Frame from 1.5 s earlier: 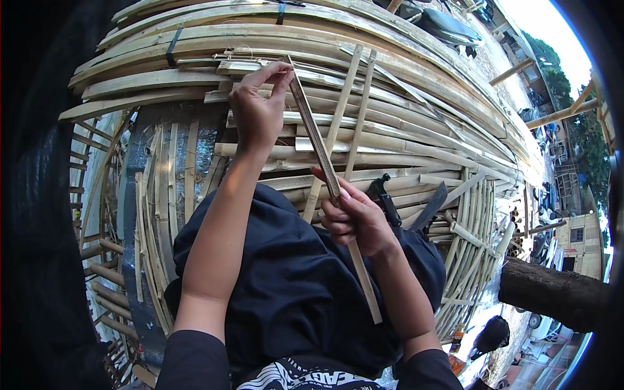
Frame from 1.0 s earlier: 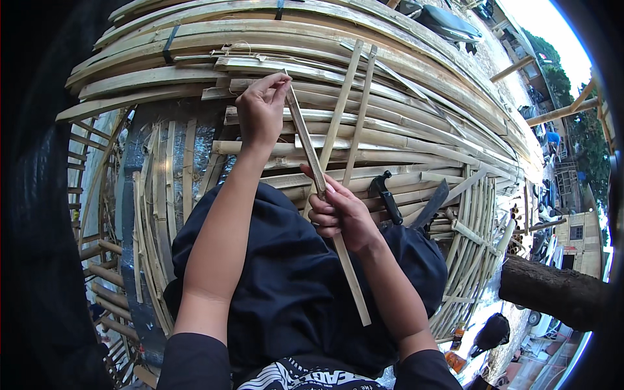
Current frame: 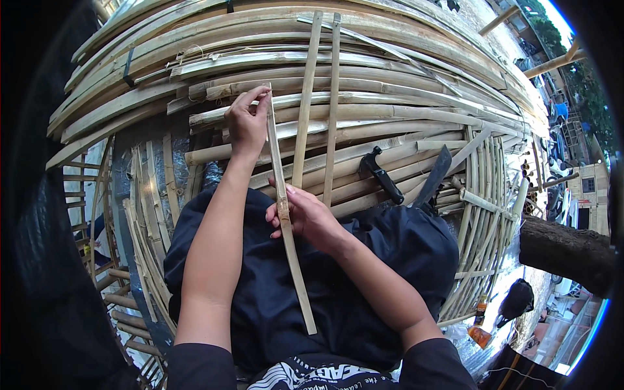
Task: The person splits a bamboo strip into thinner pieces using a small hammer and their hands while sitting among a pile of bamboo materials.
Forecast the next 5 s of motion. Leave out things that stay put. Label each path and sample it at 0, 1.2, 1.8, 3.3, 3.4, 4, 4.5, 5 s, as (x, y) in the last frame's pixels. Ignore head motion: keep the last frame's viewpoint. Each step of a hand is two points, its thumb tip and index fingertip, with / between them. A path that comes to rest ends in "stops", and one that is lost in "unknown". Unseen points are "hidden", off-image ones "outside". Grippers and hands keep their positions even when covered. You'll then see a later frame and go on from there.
pair of thin bamboo strips: (318, 105) (323, 117) (393, 95) (414, 112) stops
right hand: (291, 184)/(267, 182) (314, 156)/(341, 128) (390, 119)/(406, 100) (367, 176)/(376, 169) stops

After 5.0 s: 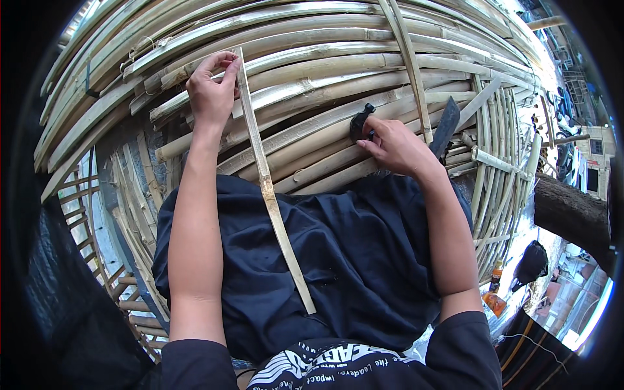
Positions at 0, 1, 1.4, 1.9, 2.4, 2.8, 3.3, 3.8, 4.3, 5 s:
small black claw hammer: (369, 132) (377, 136) (377, 137) (376, 136) (378, 134) (377, 132) (367, 124) (365, 124) (365, 124) (359, 101)
right hand: (362, 143)/(370, 132) (377, 154)/(399, 137) (381, 159)/(394, 138) (386, 152)/(391, 136) (390, 150)/(395, 133) (393, 145)/(394, 135) (369, 137)/(362, 125) (365, 134)/(358, 124) (366, 131)/(358, 128) (362, 118)/(361, 115)

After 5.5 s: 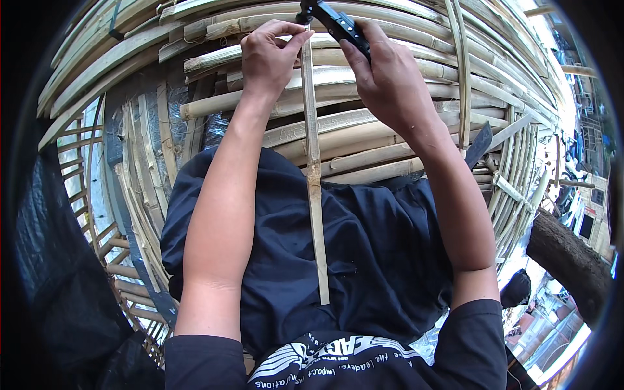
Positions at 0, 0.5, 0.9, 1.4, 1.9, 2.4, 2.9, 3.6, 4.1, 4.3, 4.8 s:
small black claw hammer: (338, 26) (346, 31) (364, 42) (352, 35) (348, 35) (336, 39) (341, 39) (361, 46) (357, 48) (360, 50) (347, 49)
right hand: (345, 48)/(359, 42) (352, 50)/(362, 36) (365, 58)/(373, 48) (347, 55)/(363, 35) (351, 66)/(369, 14) (352, 63)/(362, 13) (344, 69)/(349, 17) (349, 58)/(363, 3) (351, 53)/(364, 6) (352, 52)/(366, 5) (352, 60)/(358, 23)

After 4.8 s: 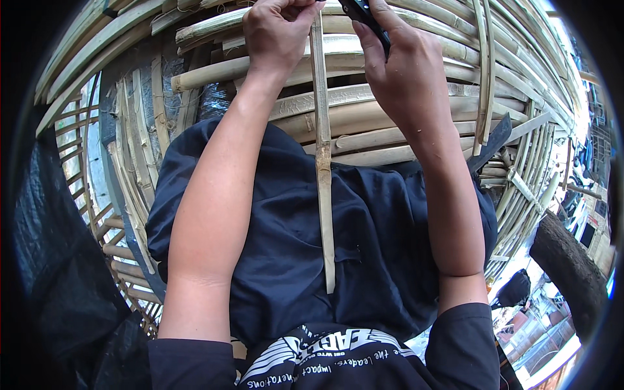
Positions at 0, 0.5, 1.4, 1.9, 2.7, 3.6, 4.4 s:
small black claw hammer: (362, 14) (359, 14) (369, 17) (366, 18) (388, 21) (374, 24) (375, 26)
right hand: (367, 26)/outside (364, 28)/outside (364, 20)/outside (361, 21)/outside (377, 17)/outside (367, 27)/outside (365, 22)/outside

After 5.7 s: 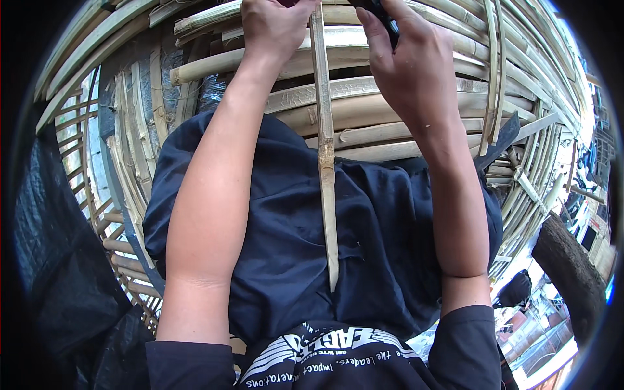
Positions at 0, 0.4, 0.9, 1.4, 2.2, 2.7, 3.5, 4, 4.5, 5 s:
flat bamboo strip with a node: (326, 146) (327, 144) (327, 144) (326, 146) (324, 147) (324, 147) (327, 146) (308, 145) (317, 144) (315, 129)
small black claw hammer: (376, 12) (390, 15) (411, 21) (444, 14) (433, 16) (432, 18) (448, 15) (548, 42) (496, 139) (498, 147)
left hand: outside outside outside outside outside outside outside (303, 45)/(275, 17) (336, 178)/(291, 139) (324, 170)/(311, 138)
right hand: (369, 14)/outside (379, 2)/outside outside outside outside outside outside (562, 57)/(533, 40) (486, 137)/(480, 142) (488, 142)/(483, 148)

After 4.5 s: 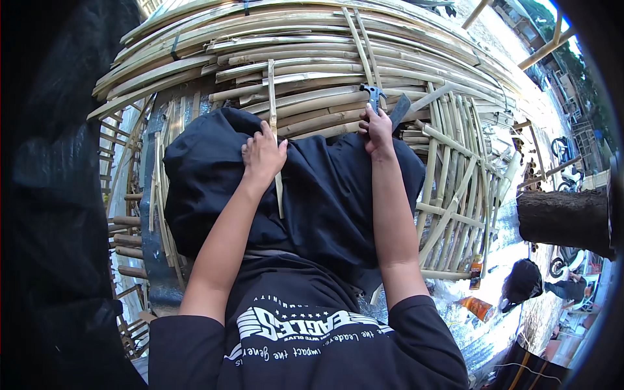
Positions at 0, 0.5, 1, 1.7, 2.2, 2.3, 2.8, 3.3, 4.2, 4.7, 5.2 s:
flat bamboo strip with a node: (274, 127) (274, 121) (278, 105) (279, 104) (280, 49) (282, 52) (291, 72) (299, 98) (299, 110) stops
small black claw hammer: (374, 102) (371, 102) (368, 90) (391, 111) (387, 106) (384, 106) (379, 107) (374, 104) (370, 102) (378, 107) (374, 111)
left hand: (284, 143)/(261, 122) (279, 144)/(272, 125) (283, 123)/(276, 107) (284, 115)/(275, 103) (290, 59)/(278, 52) (291, 61)/(281, 56) (296, 88)/(290, 81) (305, 117)/(300, 110) (302, 134)/(293, 123) (308, 135)/(297, 123) (303, 134)/(290, 125)
right hand: (367, 103)/(366, 109) (362, 101)/(362, 106) (358, 90)/(357, 96) (384, 109)/(382, 113) (379, 108)/(378, 113) (378, 109)/(376, 113) (372, 112)/(371, 113) (364, 106)/(362, 106) (359, 106)/(358, 107) (370, 110)/(369, 112) (370, 115)/(369, 117)

